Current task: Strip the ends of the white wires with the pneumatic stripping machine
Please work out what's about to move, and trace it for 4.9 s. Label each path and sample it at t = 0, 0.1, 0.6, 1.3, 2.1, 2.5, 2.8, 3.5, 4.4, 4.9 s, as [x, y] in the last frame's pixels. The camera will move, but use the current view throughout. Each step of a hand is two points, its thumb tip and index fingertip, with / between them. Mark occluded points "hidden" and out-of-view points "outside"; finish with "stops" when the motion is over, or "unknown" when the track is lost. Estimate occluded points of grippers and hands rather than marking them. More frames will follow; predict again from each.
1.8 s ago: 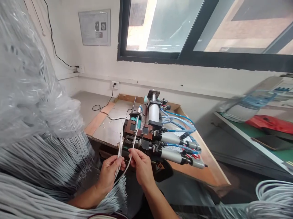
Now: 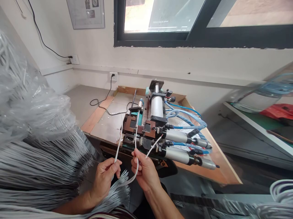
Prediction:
small bunch of white wires: [136, 156] [136, 155] [132, 157] [133, 158] [138, 156] [141, 152] [141, 152] [125, 191] [118, 198] hidden
thick bundle of white wires: [32, 213] [32, 213] [32, 213] [32, 213] [32, 213] [32, 213] [32, 213] [32, 213] outside outside
left hand: [118, 162]/[122, 164] [118, 163]/[122, 164] [121, 167]/[125, 168] [119, 163]/[124, 162] [131, 164]/[135, 164] [137, 167]/[139, 163] [138, 168]/[139, 163] [104, 153]/[111, 159] [110, 187]/[116, 176] [52, 172]/[70, 172]
right hand: [136, 149]/[133, 154] [136, 148]/[133, 154] [134, 148]/[130, 151] [132, 154]/[131, 159] [134, 155]/[131, 155] [136, 146]/[133, 149] [135, 145]/[132, 148] [117, 199]/[117, 207] [111, 205]/[111, 216] [129, 198]/[128, 211]

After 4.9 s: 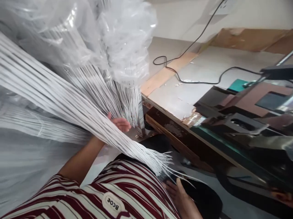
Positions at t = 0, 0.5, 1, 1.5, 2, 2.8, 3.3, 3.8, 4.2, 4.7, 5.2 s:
thick bundle of white wires: [78, 109] [94, 84] [65, 99] [99, 122] [104, 127] [104, 127] [104, 127] hidden hidden hidden hidden
thick bundle of white wires: hidden hidden hidden [42, 133] [82, 144] [121, 156] [144, 172] [158, 150] [159, 151] [151, 154] [158, 147]
left hand: [113, 111]/[127, 119] [66, 125]/[44, 114] [82, 109]/[60, 97] [9, 120]/[44, 102] [93, 156]/[103, 138] unknown
right hand: [175, 172]/[167, 178] [156, 136]/[157, 136] [94, 139]/[104, 105] [108, 120]/[105, 104] [158, 162]/[150, 154] [186, 139]/[181, 141] [139, 160]/[141, 156] [158, 136]/[156, 138] [155, 142]/[156, 140] [144, 150]/[157, 136] [155, 141]/[156, 137]

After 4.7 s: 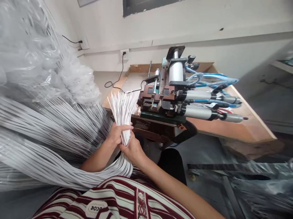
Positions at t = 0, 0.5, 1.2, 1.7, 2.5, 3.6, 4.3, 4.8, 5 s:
thick bundle of white wires: [125, 143] [129, 139] [127, 123] [137, 110] [140, 119] stops
bunch of white wires with stripped ends: hidden hidden [158, 119] [155, 108] [159, 110] [157, 114] [163, 112] [162, 112] [164, 112]
left hand: [132, 127]/[131, 123] [134, 121]/[133, 122] [129, 109]/[125, 108] [140, 100]/[139, 97] [146, 111]/[144, 107] [144, 114]/[142, 111] [145, 115]/[143, 111] [146, 114]/[145, 109] [145, 114]/[143, 108]
right hand: [120, 143]/[125, 131] [126, 136]/[126, 133] [156, 117]/[154, 119] [155, 107]/[153, 109] [151, 106]/[148, 110] [151, 108]/[148, 112] [153, 107]/[151, 112] [150, 109]/[147, 112] [153, 107]/[150, 111]

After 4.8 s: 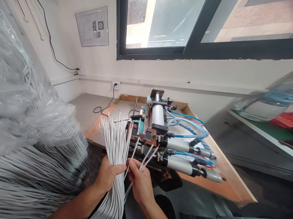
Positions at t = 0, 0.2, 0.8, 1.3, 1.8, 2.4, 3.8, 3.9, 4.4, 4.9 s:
thick bundle of white wires: [118, 176] [117, 174] [120, 177] [119, 177] [119, 177] [118, 179] [117, 181] [118, 182] [119, 179] [120, 168]
bunch of white wires with stripped ends: [142, 166] [146, 165] [142, 164] [148, 169] [143, 161] [145, 165] [146, 173] [147, 171] [144, 169] [148, 162]
left hand: [126, 166]/[126, 158] [125, 165]/[125, 155] [128, 170]/[130, 161] [125, 167]/[124, 162] [127, 168]/[128, 160] [126, 169]/[125, 163] [125, 171]/[125, 168] [126, 171]/[125, 168] [127, 168]/[126, 164] [126, 158]/[125, 155]
right hand: [130, 160]/[128, 161] [134, 158]/[132, 159] [130, 158]/[128, 160] [136, 160]/[134, 162] [132, 155]/[130, 159] [132, 159]/[130, 164] [133, 167]/[130, 170] [134, 165]/[131, 169] [131, 164]/[129, 165] [136, 153]/[136, 157]

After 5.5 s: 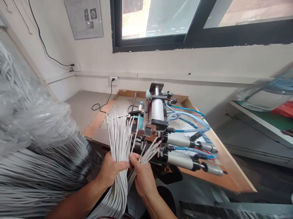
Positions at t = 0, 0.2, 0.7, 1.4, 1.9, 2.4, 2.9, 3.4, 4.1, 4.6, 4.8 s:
thick bundle of white wires: [121, 173] [119, 173] [119, 173] [120, 173] [119, 174] [117, 169] [119, 163] [120, 168] [119, 171] [118, 178] [116, 177]
bunch of white wires with stripped ends: [144, 159] [147, 164] [144, 161] [142, 157] [147, 161] [148, 162] [147, 158] [144, 160] [147, 160] [146, 165] [147, 171]
left hand: [129, 164]/[131, 158] [126, 164]/[126, 159] [128, 163]/[126, 159] [129, 163]/[128, 158] [127, 162]/[126, 158] [124, 158]/[123, 155] [125, 151]/[124, 147] [127, 157]/[126, 150] [127, 160]/[125, 156] [127, 168]/[127, 162] [123, 167]/[123, 163]
right hand: [131, 155]/[130, 157] [134, 158]/[132, 160] [129, 157]/[128, 160] [131, 152]/[130, 156] [133, 155]/[131, 160] [134, 154]/[134, 156] [135, 147]/[135, 152] [130, 155]/[129, 154] [134, 154]/[134, 155] [131, 161]/[128, 160] [131, 166]/[129, 168]

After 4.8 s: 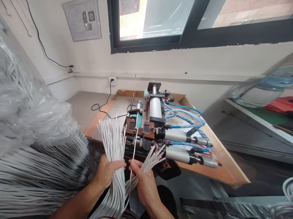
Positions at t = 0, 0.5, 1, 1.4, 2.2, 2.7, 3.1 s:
thick bundle of white wires: [118, 173] [118, 172] [119, 166] [119, 163] [121, 163] [120, 161] [121, 168]
bunch of white wires with stripped ends: [147, 166] [147, 168] [134, 175] [131, 195] stops
left hand: [124, 163]/[124, 159] [125, 161]/[122, 159] [125, 154]/[124, 147] [126, 151]/[124, 149] [127, 150]/[124, 146] [126, 148]/[123, 145] [128, 157]/[127, 153]
right hand: [132, 162]/[129, 164] [133, 164]/[130, 168] [131, 171]/[131, 169] [133, 157]/[130, 162] [128, 154]/[126, 157] [135, 152]/[135, 158] [130, 152]/[127, 154]

